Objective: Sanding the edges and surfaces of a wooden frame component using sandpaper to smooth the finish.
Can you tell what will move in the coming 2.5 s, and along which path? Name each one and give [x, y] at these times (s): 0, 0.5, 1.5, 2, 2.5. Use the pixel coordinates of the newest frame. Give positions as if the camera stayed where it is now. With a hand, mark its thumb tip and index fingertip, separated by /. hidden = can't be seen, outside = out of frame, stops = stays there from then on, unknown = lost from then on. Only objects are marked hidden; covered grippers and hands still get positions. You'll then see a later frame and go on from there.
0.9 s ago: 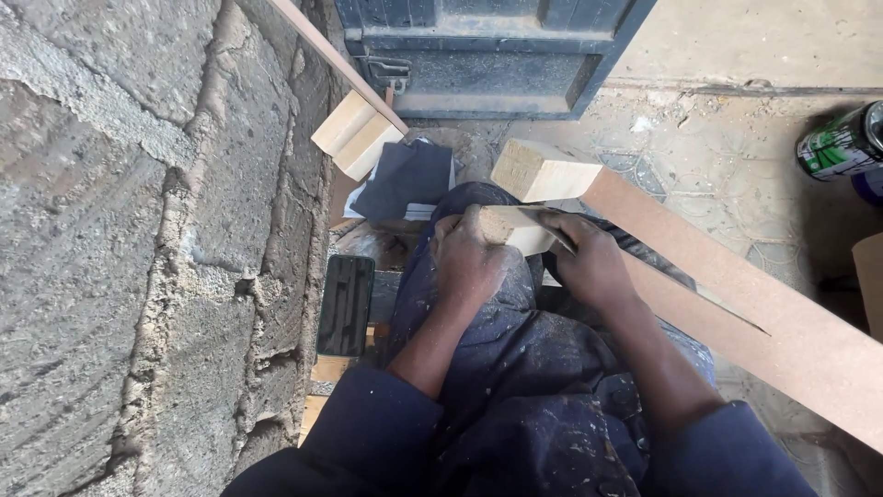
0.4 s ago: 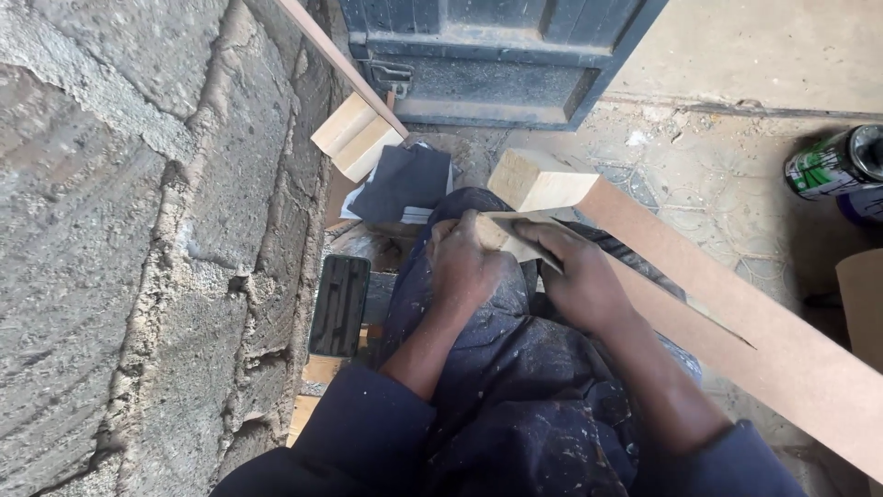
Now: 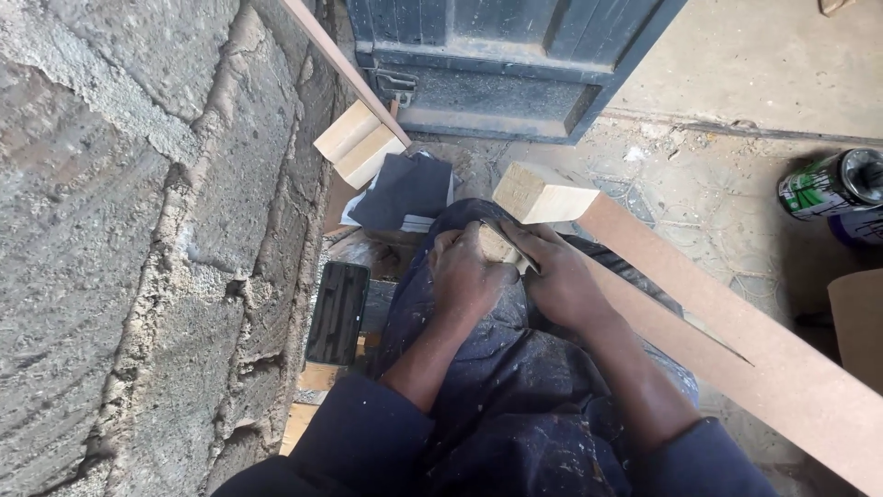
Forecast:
small folded piece of dark sandpaper: [513, 243] [501, 236] [511, 243] [525, 257] [525, 260]
right hand: [539, 269]/[497, 226] [535, 269]/[493, 220] [540, 281]/[498, 221] [568, 290]/[508, 233] [562, 311]/[519, 237]

